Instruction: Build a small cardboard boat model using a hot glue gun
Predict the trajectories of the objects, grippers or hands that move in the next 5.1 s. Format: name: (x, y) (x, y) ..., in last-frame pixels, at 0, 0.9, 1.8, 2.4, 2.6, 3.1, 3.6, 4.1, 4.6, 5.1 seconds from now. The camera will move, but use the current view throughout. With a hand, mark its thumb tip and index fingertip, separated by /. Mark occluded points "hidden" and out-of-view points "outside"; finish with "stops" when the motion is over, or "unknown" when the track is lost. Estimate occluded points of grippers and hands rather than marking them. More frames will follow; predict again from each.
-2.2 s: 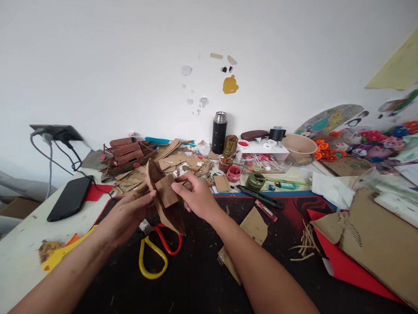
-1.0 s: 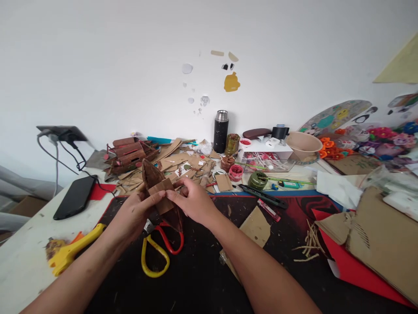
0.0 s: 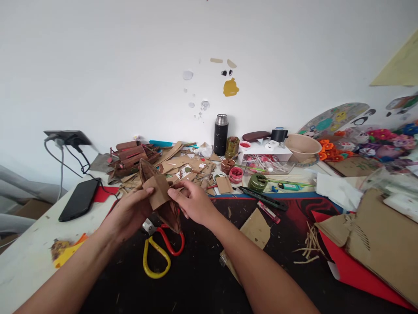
cardboard boat model: (160, 195) (153, 207) (150, 216) (151, 216) (150, 217) (150, 218) (153, 214) (158, 201) (163, 200) (162, 200)
right hand: (166, 190)/(171, 192) (170, 184)/(173, 186) (164, 193)/(173, 191) (162, 194)/(173, 192) (162, 196)/(173, 192) (164, 201)/(170, 194) (169, 191)/(175, 192) stops

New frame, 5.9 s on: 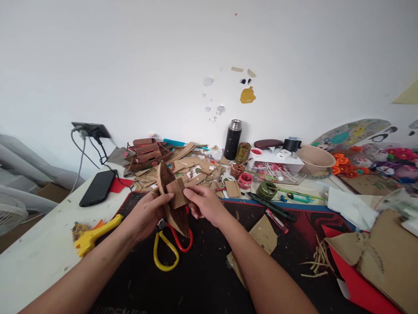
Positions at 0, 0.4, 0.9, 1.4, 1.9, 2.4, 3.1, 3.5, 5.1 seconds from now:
cardboard boat model: (173, 199) (175, 198) (179, 188) (178, 189) (177, 190) (177, 190) (172, 185) (177, 189) (175, 208)
small cardboard strip: hidden hidden hidden hidden hidden hidden (192, 186) (194, 186) (181, 186)
left hand: (179, 194)/(181, 191) (181, 195)/(182, 189) (186, 185)/(185, 178) (186, 184)/(185, 178) (185, 185)/(184, 178) (185, 187)/(185, 179) (181, 179)/(179, 174) (183, 182)/(183, 177) (180, 193)/(184, 189)
right hand: (181, 190)/(182, 196) (183, 188)/(183, 195) (190, 180)/(192, 188) (185, 186)/(190, 188) (186, 186)/(191, 189) (186, 187)/(191, 190) (185, 190)/(187, 181) (190, 190)/(187, 178) (188, 196)/(192, 201)

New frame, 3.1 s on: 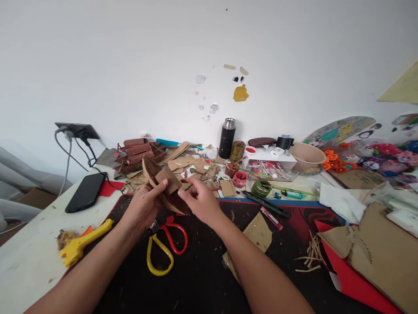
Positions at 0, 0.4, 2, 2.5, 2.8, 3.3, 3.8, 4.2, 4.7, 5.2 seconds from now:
cardboard boat model: (165, 187) (171, 190) (169, 210) stops
small cardboard strip: (186, 187) (188, 186) (175, 187) (175, 189) (175, 190) (174, 196) (176, 191) (174, 196) (176, 188) (176, 191)
left hand: (174, 180)/(173, 175) (176, 183)/(177, 178) (174, 195)/(178, 190) unknown
right hand: (178, 191)/(181, 182) (184, 191)/(181, 179) (182, 197)/(187, 202) (183, 198)/(186, 202) (183, 200)/(186, 205) (186, 200)/(183, 202) (183, 199)/(184, 202) (186, 200)/(183, 202) (184, 194)/(182, 195) (186, 196)/(182, 195)

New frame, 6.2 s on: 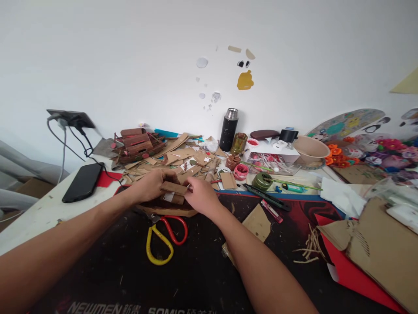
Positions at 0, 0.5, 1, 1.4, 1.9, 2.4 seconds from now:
small cardboard strip: (174, 188) (177, 179) (174, 188) (178, 179) stops
left hand: (173, 189)/(176, 189) (173, 186)/(174, 183) (171, 188)/(172, 188) (173, 186)/(175, 183) stops

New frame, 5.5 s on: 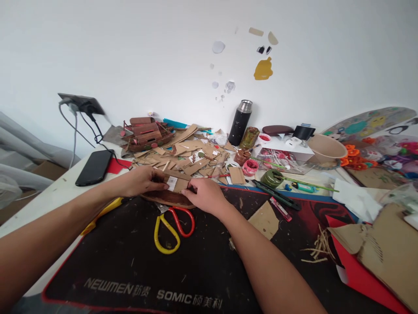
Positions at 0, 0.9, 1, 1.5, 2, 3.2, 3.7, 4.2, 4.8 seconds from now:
cardboard boat model: (171, 193) (170, 193) (171, 194) (172, 194) (172, 193) (171, 194) (176, 194) (181, 186) (172, 183)
left hand: (170, 187)/(162, 190) (174, 191)/(172, 189) (174, 190)/(171, 188) (170, 192)/(169, 193) (177, 191)/(167, 190) unknown
right hand: (181, 192)/(188, 195) (181, 191)/(188, 194) (180, 191)/(188, 192) (181, 191)/(188, 193) (179, 192)/(187, 190) (181, 191)/(188, 193) (185, 180)/(189, 186) (193, 174)/(194, 175) (197, 171)/(195, 174)

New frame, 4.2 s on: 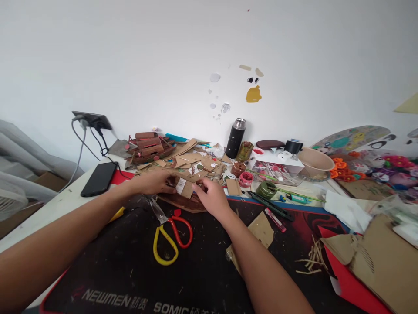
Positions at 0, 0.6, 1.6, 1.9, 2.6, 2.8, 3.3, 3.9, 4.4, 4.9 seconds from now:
cardboard boat model: (182, 196) (173, 193) stops
yellow hot glue gun: (116, 215) (116, 215) (76, 180) (141, 171) (183, 170) (185, 171) (191, 169) (190, 163) (204, 173) (213, 176)
right hand: (192, 185)/(193, 186) (196, 182)/(195, 185) (188, 185)/(187, 189) (180, 190)/(179, 192) (184, 183)/(177, 181) (187, 181)/(181, 175) (190, 175)/(179, 178) (189, 176)/(181, 170) (193, 175)/(186, 183) (202, 171)/(194, 180)

